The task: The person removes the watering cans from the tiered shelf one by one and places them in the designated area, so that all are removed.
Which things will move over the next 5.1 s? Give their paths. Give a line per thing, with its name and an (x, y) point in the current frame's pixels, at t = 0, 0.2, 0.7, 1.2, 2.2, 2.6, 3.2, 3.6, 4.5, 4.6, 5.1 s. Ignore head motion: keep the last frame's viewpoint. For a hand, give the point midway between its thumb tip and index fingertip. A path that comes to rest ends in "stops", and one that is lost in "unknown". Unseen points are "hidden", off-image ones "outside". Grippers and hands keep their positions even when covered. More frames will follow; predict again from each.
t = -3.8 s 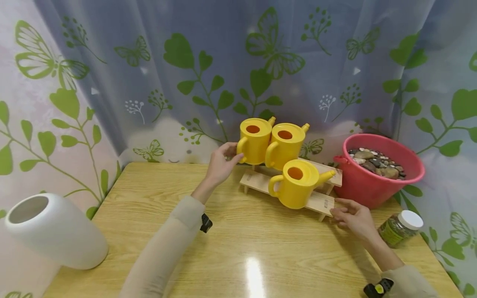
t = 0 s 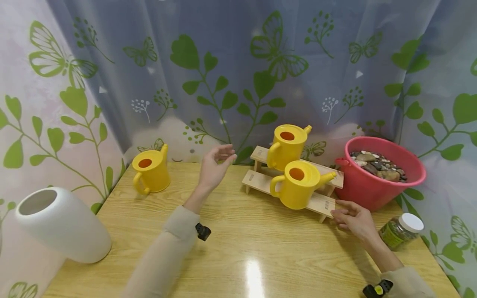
yellow watering can: (288, 145) (288, 145) (288, 145) (287, 145) (227, 142) (202, 152) (185, 170) stops
left hand: (235, 151) (254, 154) (271, 155) (271, 156) (217, 157) (195, 166) (182, 181) (180, 183) (200, 165) (213, 167) (261, 174)

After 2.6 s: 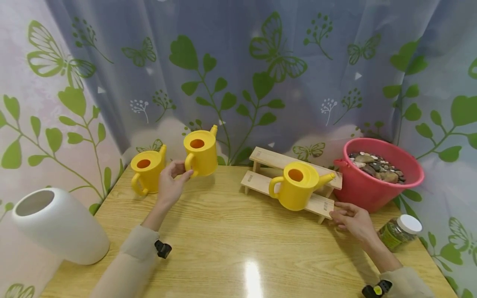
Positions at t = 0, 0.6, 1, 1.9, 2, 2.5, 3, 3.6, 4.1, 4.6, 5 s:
yellow watering can: (201, 152) (184, 170) stops
yellow watering can: (297, 186) (297, 186) (297, 186) (297, 186) (297, 186) (297, 186) (298, 186) (297, 186) (283, 189) (243, 179) (220, 172)
left hand: (194, 166) (181, 182) (178, 184) (199, 166) (212, 167) (260, 174) (275, 180) (276, 185) (263, 189) (226, 183) (209, 180)

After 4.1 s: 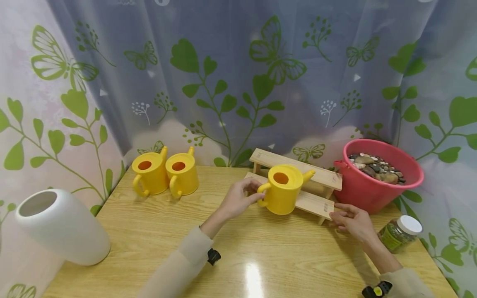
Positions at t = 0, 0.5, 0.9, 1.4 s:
yellow watering can: (283, 190) (243, 180) (221, 173) (216, 175)
left hand: (263, 190) (227, 185) (209, 182) (210, 184)

